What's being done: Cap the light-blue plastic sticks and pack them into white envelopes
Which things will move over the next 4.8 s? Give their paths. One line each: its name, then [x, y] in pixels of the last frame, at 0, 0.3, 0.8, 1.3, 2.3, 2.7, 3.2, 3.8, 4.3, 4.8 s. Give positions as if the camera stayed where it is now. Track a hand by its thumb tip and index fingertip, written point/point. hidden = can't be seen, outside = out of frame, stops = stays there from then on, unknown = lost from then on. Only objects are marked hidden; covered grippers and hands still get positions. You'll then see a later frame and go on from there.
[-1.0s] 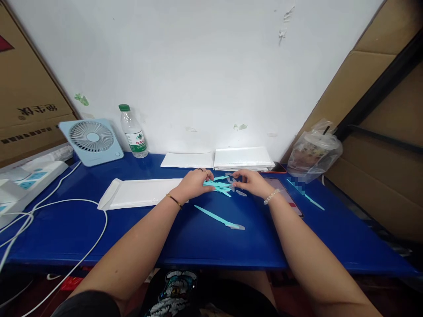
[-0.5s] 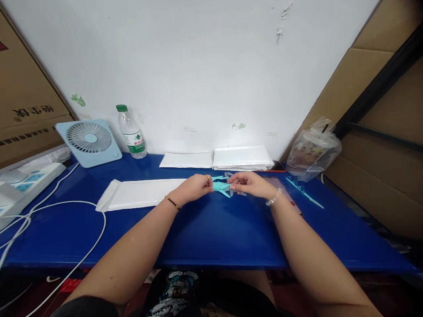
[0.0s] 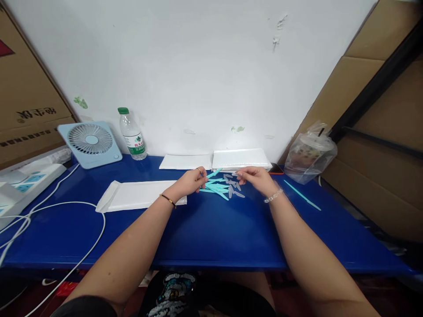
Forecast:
light-blue plastic stick: [211, 175] [215, 174] [216, 177] [214, 175] [215, 206] stops
light-blue plastic stick: hidden hidden hidden hidden [218, 193] [218, 181] [217, 180] [219, 180] [217, 196] [217, 196]
left hand: [210, 179]/[207, 180] [209, 175]/[209, 181] [211, 178]/[208, 183] [210, 176]/[208, 182] [212, 193]/[214, 190] [213, 188]/[211, 187] [210, 182]/[209, 182] [216, 191]/[213, 191] [210, 190]/[208, 192] [210, 180]/[210, 183]
right hand: [238, 174]/[236, 175] [234, 174]/[231, 172] [231, 177]/[227, 172] [233, 174]/[230, 170] [233, 192]/[230, 192] [230, 181]/[230, 175] [233, 174]/[235, 175] [228, 180]/[231, 185] [238, 196]/[237, 194] [237, 177]/[237, 175]

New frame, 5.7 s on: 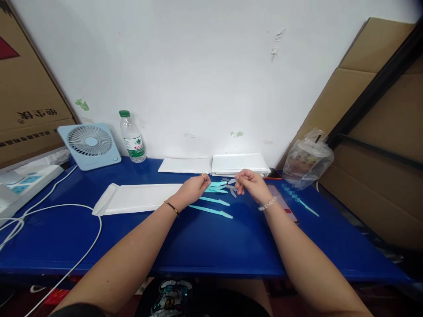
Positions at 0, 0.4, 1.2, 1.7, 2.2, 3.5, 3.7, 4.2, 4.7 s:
light-blue plastic stick: [218, 183] [220, 184] [215, 206] stops
light-blue plastic stick: hidden hidden [215, 186] [218, 184] [219, 186] [219, 205] stops
light-blue plastic stick: hidden hidden hidden hidden hidden [214, 184] [214, 183] [218, 183] [219, 199]
left hand: [211, 182]/[209, 187] [214, 186]/[212, 189] [208, 187]/[209, 189] [210, 184]/[209, 186] [211, 185]/[210, 187] [207, 187]/[205, 192] [207, 185]/[205, 191] [209, 184]/[207, 187] [210, 192]/[209, 193]
right hand: [235, 177]/[237, 181] [228, 183]/[230, 186] [232, 183]/[230, 181] [236, 176]/[240, 179] [230, 178]/[234, 183] [234, 183]/[233, 184] [234, 178]/[234, 177] [232, 179]/[232, 185] [234, 182]/[233, 184]

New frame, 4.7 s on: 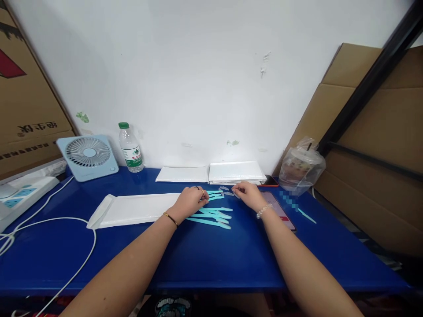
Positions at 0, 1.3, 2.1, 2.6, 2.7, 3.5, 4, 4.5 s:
left hand: [208, 202]/[207, 202] [205, 199]/[204, 197] [204, 198]/[203, 200] [206, 195]/[206, 191] [204, 194]/[205, 190] [201, 193]/[203, 196] [204, 196]/[204, 195] [202, 197]/[201, 197]
right hand: [232, 191]/[231, 193] [239, 191]/[239, 192] [226, 201]/[228, 200] [223, 196]/[224, 194] [223, 194]/[223, 193] [225, 194]/[223, 197] [227, 192]/[223, 190] [224, 195]/[221, 197]

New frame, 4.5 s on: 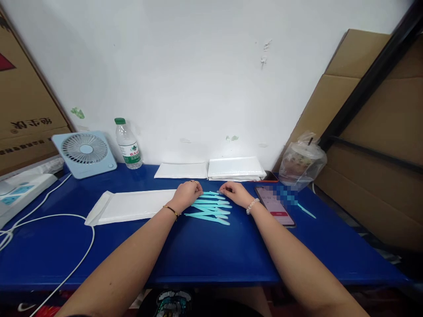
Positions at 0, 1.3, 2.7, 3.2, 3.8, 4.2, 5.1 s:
white padded envelope: [132, 206] [132, 206] [134, 212] [178, 222] [192, 225] [218, 227] [185, 210]
bunch of light-blue plastic sticks: [211, 207] [219, 231] [262, 241] [279, 239] [275, 235] [283, 220] hidden
left hand: [201, 193]/[200, 193] [216, 237]/[214, 228] [187, 217]/[182, 200] [182, 222]/[172, 216] [193, 245]/[212, 212] [213, 239]/[222, 210] [192, 193]/[202, 174]
right hand: [223, 191]/[220, 193] [224, 237]/[220, 231] [245, 225]/[246, 230] [256, 224]/[253, 227] [262, 218]/[258, 230] [267, 199]/[259, 209] [207, 202]/[197, 173]

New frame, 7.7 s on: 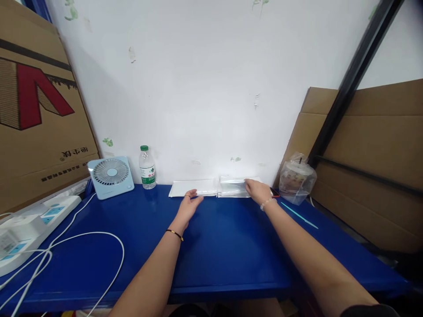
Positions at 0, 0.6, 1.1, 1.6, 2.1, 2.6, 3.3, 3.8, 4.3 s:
white padded envelope: [241, 188] [214, 205] [219, 190] [194, 185] [160, 219] stops
bunch of light-blue plastic sticks: hidden hidden [244, 219] [234, 225] [238, 218] stops
light-blue plastic stick: hidden hidden hidden hidden [230, 212] [229, 207] [226, 202] [229, 200] [229, 200]
left hand: [202, 196]/[197, 191] [203, 186]/[192, 176] [217, 162]/[202, 150] [216, 180]/[206, 153] [216, 212]/[213, 207] [223, 213]/[218, 212] [213, 203]/[212, 206] [221, 210]/[218, 210] [215, 208]/[212, 207]
right hand: [247, 186]/[244, 183] [234, 232]/[228, 201] [230, 232]/[225, 204] [230, 234]/[223, 211] [237, 211]/[235, 210] [234, 211]/[235, 210] [239, 206]/[240, 207] [238, 215]/[240, 214] [238, 212]/[237, 206]

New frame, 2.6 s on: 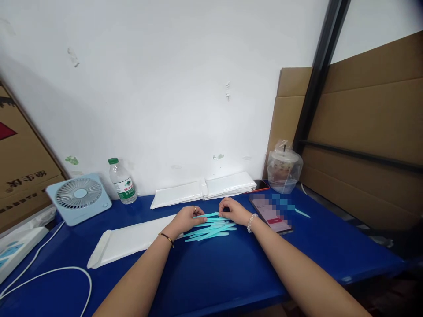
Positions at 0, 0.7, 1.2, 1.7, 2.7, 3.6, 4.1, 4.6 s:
light-blue plastic stick: hidden hidden [212, 219] [208, 212] stops
left hand: [206, 220]/[203, 218] [197, 209]/[197, 212] [204, 218]/[203, 217] [199, 215]/[197, 214] [203, 220]/[201, 219] [206, 225]/[202, 225] [203, 219]/[200, 215] [203, 221]/[201, 223]
right hand: [220, 215]/[222, 214] [226, 208]/[227, 209] [225, 219]/[227, 217] [225, 215]/[223, 209] [217, 216]/[217, 215] [220, 220]/[221, 219] [223, 213]/[224, 213] [220, 218]/[222, 219]

